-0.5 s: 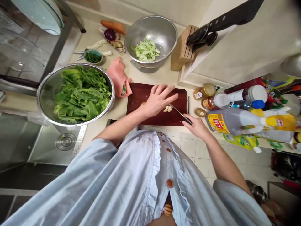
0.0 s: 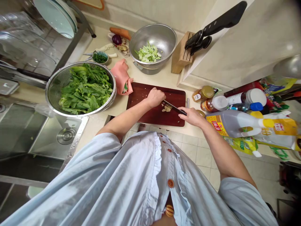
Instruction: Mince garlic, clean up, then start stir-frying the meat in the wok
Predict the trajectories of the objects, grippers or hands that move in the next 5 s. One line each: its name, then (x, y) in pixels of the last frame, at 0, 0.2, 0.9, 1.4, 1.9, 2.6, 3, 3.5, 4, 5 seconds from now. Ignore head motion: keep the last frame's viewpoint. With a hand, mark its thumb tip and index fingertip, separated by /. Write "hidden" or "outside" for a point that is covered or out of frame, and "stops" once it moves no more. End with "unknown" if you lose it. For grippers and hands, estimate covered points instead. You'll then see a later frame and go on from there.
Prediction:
cleaver with black handle: (172, 107) (171, 112) (171, 108) (170, 109) (176, 108) (172, 112) (169, 110) (171, 111) (166, 111) (165, 115)
left hand: (162, 99)/(162, 102) (162, 99)/(161, 102) (160, 99)/(161, 101) (161, 99)/(160, 102) (166, 95)/(165, 98) (161, 99)/(160, 103) (160, 98)/(159, 102) (161, 98)/(160, 101) (159, 98)/(158, 101) (158, 101)/(156, 106)
right hand: (178, 117)/(175, 112) (176, 119)/(174, 113) (175, 119)/(172, 115) (173, 120)/(171, 114) (181, 116)/(178, 112) (176, 119)/(174, 114) (174, 120)/(171, 114) (174, 120)/(172, 114) (170, 121)/(168, 116) (171, 123)/(169, 118)

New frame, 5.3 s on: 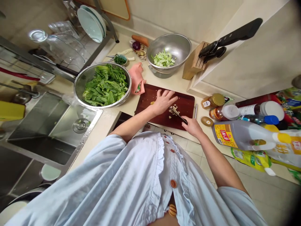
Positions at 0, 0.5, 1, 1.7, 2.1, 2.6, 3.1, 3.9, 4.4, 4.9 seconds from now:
cleaver with black handle: (178, 114) (169, 110) (169, 116) (167, 112) (177, 108) (170, 115) (172, 113) (170, 117) (174, 111) (177, 108)
yellow ginger piece: (152, 103) (158, 108) (157, 108) (159, 109) (160, 108) (158, 108) (163, 109) stops
left hand: (167, 102)/(171, 101) (160, 109)/(160, 107) (159, 108)/(158, 108) (159, 112)/(160, 110) (152, 100)/(154, 97) (159, 110)/(160, 111) (162, 106)/(162, 108) (160, 105)/(160, 108) (163, 103)/(164, 106) (166, 101)/(167, 103)
right hand: (183, 122)/(180, 117) (174, 125)/(172, 123) (176, 131)/(174, 129) (169, 126)/(171, 124) (177, 123)/(183, 122) (175, 130)/(176, 129) (181, 122)/(177, 117) (175, 125)/(172, 120) (181, 119)/(177, 115) (186, 115)/(182, 113)

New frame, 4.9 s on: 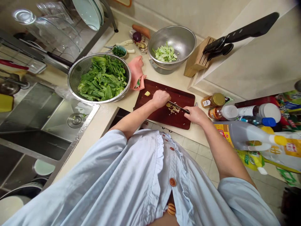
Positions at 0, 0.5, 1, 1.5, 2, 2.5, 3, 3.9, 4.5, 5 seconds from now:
cleaver with black handle: (177, 106) (175, 107) (167, 113) (172, 105) (173, 107) (171, 109) (169, 106) (170, 107) (171, 108) (174, 108)
left hand: (166, 99)/(167, 101) (166, 99)/(166, 100) (162, 99)/(161, 103) (154, 93)/(155, 87) (161, 102)/(164, 93) (161, 101)/(161, 104) (158, 100)/(160, 101) (160, 99)/(160, 102) (161, 99)/(161, 102) (163, 98)/(163, 102)
right hand: (185, 114)/(182, 111) (180, 118)/(177, 113) (170, 124)/(169, 119) (176, 120)/(173, 116) (181, 118)/(176, 113) (178, 117)/(173, 111) (175, 116)/(172, 112) (175, 116)/(171, 110) (175, 117)/(170, 111) (180, 113)/(176, 108)

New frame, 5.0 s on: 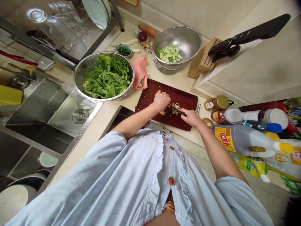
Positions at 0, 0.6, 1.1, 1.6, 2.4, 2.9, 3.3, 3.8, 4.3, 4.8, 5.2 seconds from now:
cleaver with black handle: (176, 109) (171, 113) (177, 108) (174, 109) (179, 106) (190, 104) (184, 108) (180, 105) (180, 106) (179, 110) (175, 112)
left hand: (165, 99)/(165, 102) (165, 98)/(162, 103) (168, 98)/(168, 102) (166, 98)/(165, 102) (162, 109)/(166, 107) unknown
right hand: (182, 114)/(178, 109) (175, 119)/(173, 112) (182, 115)/(179, 111) (178, 117)/(175, 112) (184, 121)/(182, 118) (192, 120)/(191, 117) (184, 122)/(183, 122) (189, 119)/(186, 115) (187, 110)/(183, 107) (185, 117)/(181, 112) (180, 121)/(177, 116)

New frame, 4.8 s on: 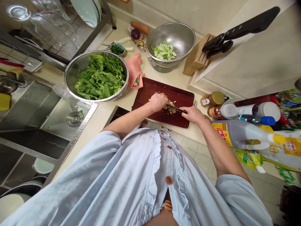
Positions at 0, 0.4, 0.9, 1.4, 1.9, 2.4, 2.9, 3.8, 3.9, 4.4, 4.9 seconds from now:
cleaver with black handle: (175, 108) (172, 111) (179, 107) (173, 108) (171, 110) (174, 111) (171, 112) (175, 108) (175, 110) (170, 111) (178, 104)
left hand: (163, 102)/(164, 104) (162, 103)/(163, 105) (168, 98)/(168, 101) (165, 100)/(166, 101) (164, 99)/(164, 102) (167, 99)/(167, 100) (164, 100)/(162, 102) (167, 101)/(167, 101) (166, 100)/(166, 101) (164, 101)/(164, 102) (166, 98)/(167, 100)
right hand: (182, 114)/(178, 110) (177, 119)/(174, 114) (186, 112)/(182, 109) (177, 118)/(176, 114) (174, 119)/(173, 115) (178, 118)/(177, 114) (174, 121)/(171, 118) (182, 116)/(179, 113) (181, 116)/(178, 113) (174, 121)/(172, 116) (185, 110)/(182, 106)

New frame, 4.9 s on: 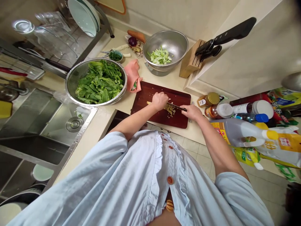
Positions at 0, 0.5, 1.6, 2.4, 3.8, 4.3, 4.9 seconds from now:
cleaver with black handle: (175, 105) (172, 109) (177, 104) (173, 102) (171, 113) (172, 110) (171, 108)
left hand: (164, 100)/(165, 101) (163, 100)/(163, 102) (167, 97)/(166, 100) (159, 104)/(161, 103) (159, 108)/(161, 108) (162, 103)/(161, 105) (162, 100)/(162, 102)
right hand: (182, 111)/(180, 107) (179, 113)/(177, 110) (182, 110)/(180, 107) (180, 103)/(176, 101) (179, 116)/(176, 113) (178, 116)/(177, 114) (175, 115)/(174, 113)

